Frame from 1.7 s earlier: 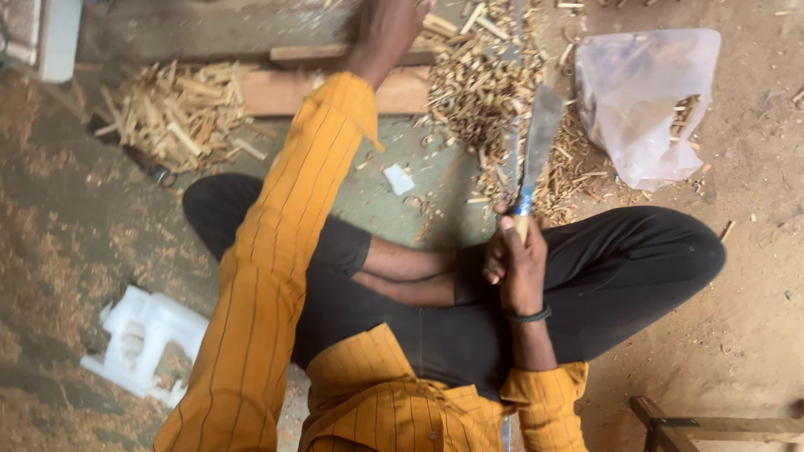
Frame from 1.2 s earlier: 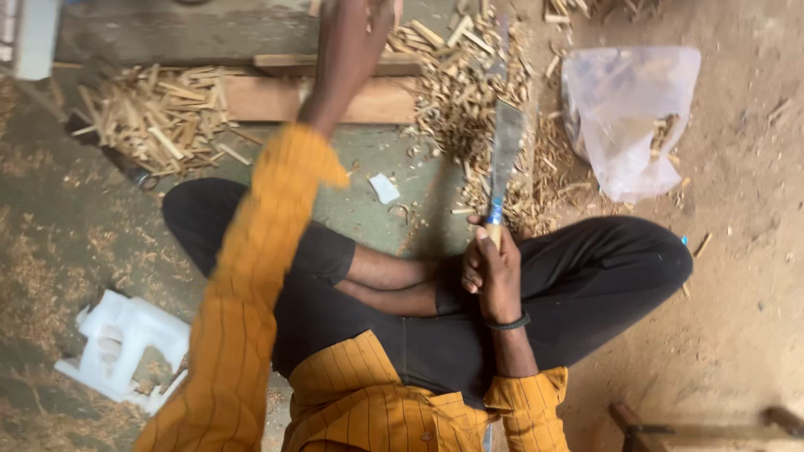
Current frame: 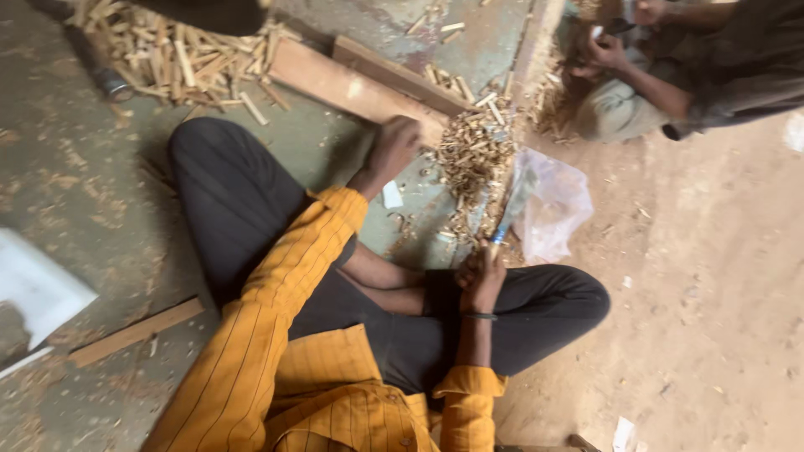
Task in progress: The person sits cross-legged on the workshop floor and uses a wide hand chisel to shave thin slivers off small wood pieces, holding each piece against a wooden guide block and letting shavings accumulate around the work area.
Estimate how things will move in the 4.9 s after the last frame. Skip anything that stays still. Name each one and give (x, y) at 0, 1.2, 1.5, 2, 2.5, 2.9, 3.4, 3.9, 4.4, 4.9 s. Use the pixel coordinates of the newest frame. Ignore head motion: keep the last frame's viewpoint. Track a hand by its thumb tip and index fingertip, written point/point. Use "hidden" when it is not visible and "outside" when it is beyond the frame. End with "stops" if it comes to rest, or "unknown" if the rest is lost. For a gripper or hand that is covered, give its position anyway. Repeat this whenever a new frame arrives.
wide chisel with blue-banded wooden handle: (507, 218) (503, 215) (494, 216) (394, 184) (374, 176) (374, 173) (381, 146) (419, 196) (413, 196) (393, 188)
left hand: (414, 129)/(413, 127) (378, 125)/(385, 100) (381, 124)/(388, 101) (385, 150)/(386, 128) (384, 170)/(382, 146) (381, 172)/(380, 148) (386, 146)/(395, 122) (388, 101)/(383, 93) (390, 99)/(381, 92) (377, 102)/(377, 90)
right hand: (484, 244)/(480, 243) (474, 241)/(469, 237) (468, 240)/(463, 242) (391, 213)/(406, 190) (375, 207)/(387, 185) (376, 209)/(388, 188) (384, 179)/(380, 163) (414, 232)/(415, 212) (404, 224)/(418, 204) (385, 225)/(405, 200)

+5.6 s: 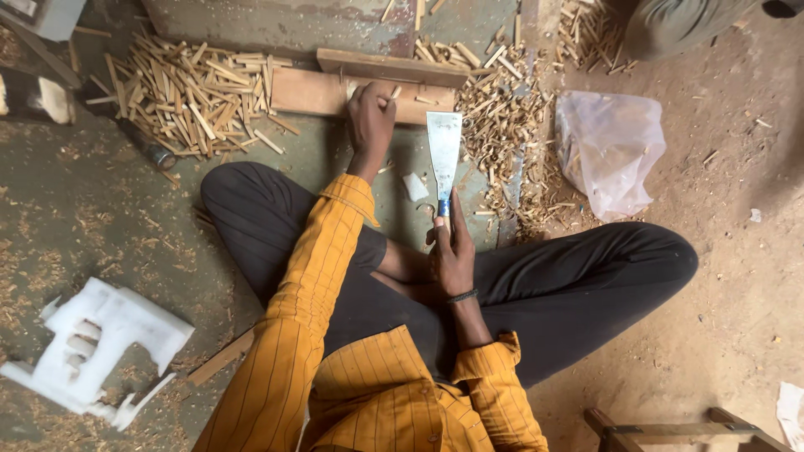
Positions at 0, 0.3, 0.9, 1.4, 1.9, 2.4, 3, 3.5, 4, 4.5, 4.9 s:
wide chisel with blue-banded wooden handle: (443, 182) (445, 180) (401, 167) (398, 169) (405, 144) (514, 196) (489, 186) (495, 198) (486, 192) (489, 188) (494, 182)
small wooden stick: hidden hidden hidden hidden hidden hidden hidden hidden hidden (362, 97) (331, 105)
left hand: (394, 100)/(385, 99) (398, 86)/(386, 89) (395, 151)/(389, 125) (400, 157)/(399, 137) (387, 127)/(390, 104) (396, 94)/(394, 74) (252, 53)/(250, 46) (460, 54)/(469, 49) (454, 50)/(470, 45) (381, 78)/(379, 64) (337, 101)/(334, 94)
right hand: (439, 220)/(456, 191) (439, 215)/(457, 186) (404, 202)/(416, 173) (399, 202)/(414, 176) (415, 181)/(410, 173) (502, 228)/(492, 216) (479, 223)/(470, 204) (485, 228)/(472, 224) (476, 223)/(465, 208) (478, 218)/(468, 204) (480, 213)/(474, 200)

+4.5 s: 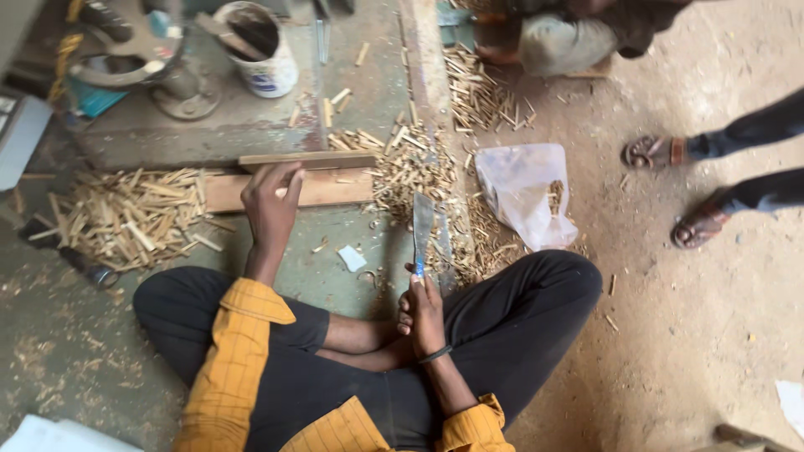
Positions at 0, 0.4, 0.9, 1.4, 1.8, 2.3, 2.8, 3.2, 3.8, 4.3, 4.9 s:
wide chisel with blue-banded wooden handle: (421, 249) (425, 242) (419, 242) (423, 246) (423, 246) (427, 246) (411, 243) (397, 250) (373, 246) (378, 255) (374, 250)
small wooden stick: (283, 192) (266, 202) (281, 184) (349, 177) (332, 184) (310, 194) (329, 177) (333, 173) (318, 174) stops
left hand: (298, 174)/(294, 163) (272, 197)/(268, 193) (284, 184)/(282, 188) (351, 171)/(347, 168) (343, 172)/(341, 163) (317, 189)/(312, 185) (338, 204)/(321, 179) (340, 186)/(339, 179) (321, 189)/(317, 173) (323, 191)/(329, 183) (329, 196)/(327, 188)
right hand: (415, 279)/(407, 267) (417, 273)/(412, 262) (413, 276)/(408, 265) (412, 279)/(409, 264) (415, 277)/(412, 267) (418, 277)/(413, 264) (403, 281)/(404, 265) (394, 284)/(400, 266) (372, 277)/(387, 246) (381, 285)/(390, 257) (376, 282)/(386, 254)

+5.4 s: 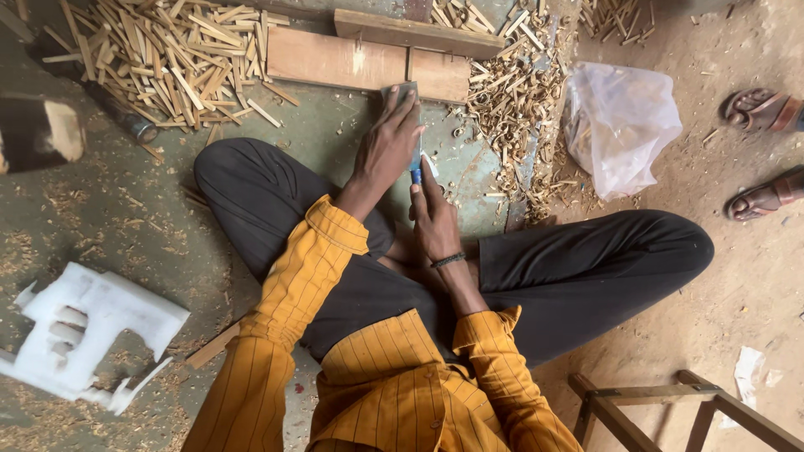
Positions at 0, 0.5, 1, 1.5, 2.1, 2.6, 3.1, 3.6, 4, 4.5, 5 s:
wide chisel with blue-banded wooden handle: (412, 153) (410, 152) (404, 120) (425, 156) (405, 118) (457, 164) (455, 159) (411, 148) (455, 168) (421, 155) (405, 147)
left hand: (421, 131)/(416, 104) (419, 126)/(416, 103) (413, 91)/(415, 71) (395, 91)/(398, 74) (412, 92)/(416, 73) (395, 62)/(393, 55) (411, 58)/(401, 56) (395, 104)/(396, 92) (412, 73)/(417, 60) (395, 90)/(400, 75) (415, 127)/(418, 107)
right hand: (415, 187)/(428, 156) (411, 185)/(424, 155) (407, 152)/(419, 132) (428, 184)/(436, 160) (408, 151)/(416, 132) (460, 193)/(447, 182) (454, 193)/(452, 172) (414, 185)/(427, 154) (453, 201)/(467, 173) (423, 188)/(435, 156) (407, 178)/(419, 152)

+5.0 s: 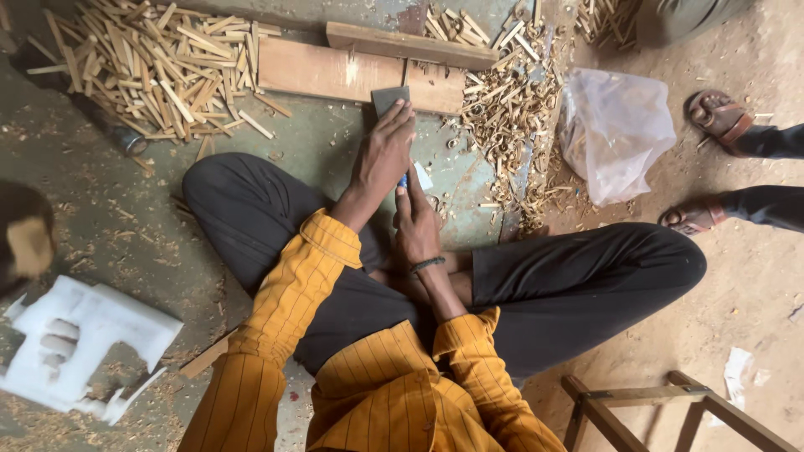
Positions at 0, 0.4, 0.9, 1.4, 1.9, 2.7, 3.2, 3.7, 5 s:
wide chisel with blue-banded wooden handle: (400, 157) (406, 125) (508, 192) (458, 176) (477, 174) (488, 193) (489, 193) (501, 188) (483, 181)
left hand: (409, 136)/(412, 116) (415, 100)/(425, 82) (420, 59)/(406, 34) (368, 97)/(358, 70) (581, 348)/(635, 334) (528, 39)/(532, 41) (475, 26)/(476, 22) (505, 0)/outside (390, 73)/(385, 70)
right hand: (401, 189)/(413, 162) (417, 158)/(418, 146) (501, 221)/(484, 232) (451, 211)/(447, 205) (464, 209)/(461, 198) (463, 233)/(458, 228) (468, 226)/(464, 210) (473, 220)/(475, 202) (459, 217)/(462, 197)

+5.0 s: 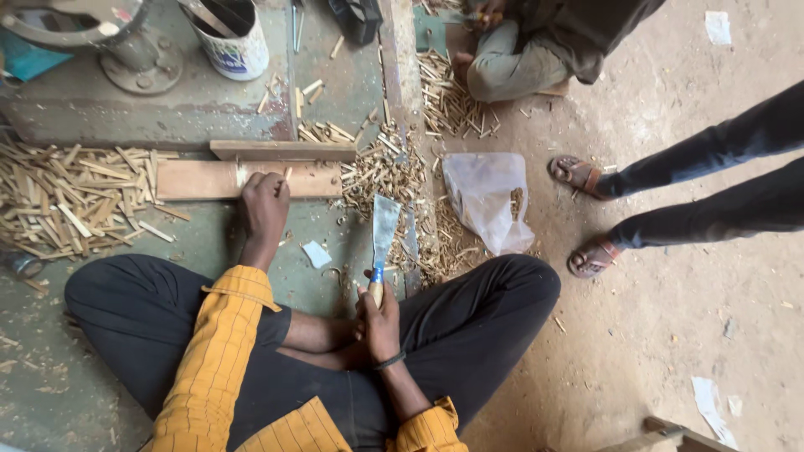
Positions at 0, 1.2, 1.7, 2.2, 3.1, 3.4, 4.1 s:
wide chisel with blue-banded wooden handle: (379, 255) (416, 244) (317, 243) (305, 249) (311, 249) (302, 249) (340, 236)
left hand: (286, 184)/(281, 182) (281, 179)/(275, 171) (324, 247)/(316, 219) (315, 246)/(300, 217) (315, 237)/(315, 218) (307, 234)/(304, 217) (283, 203)/(284, 187)
right hand: (363, 291)/(365, 274) (395, 279)/(390, 279) (321, 280)/(335, 250) (308, 277)/(319, 252) (313, 274)/(321, 253) (305, 271)/(314, 251) (349, 260)/(330, 263)

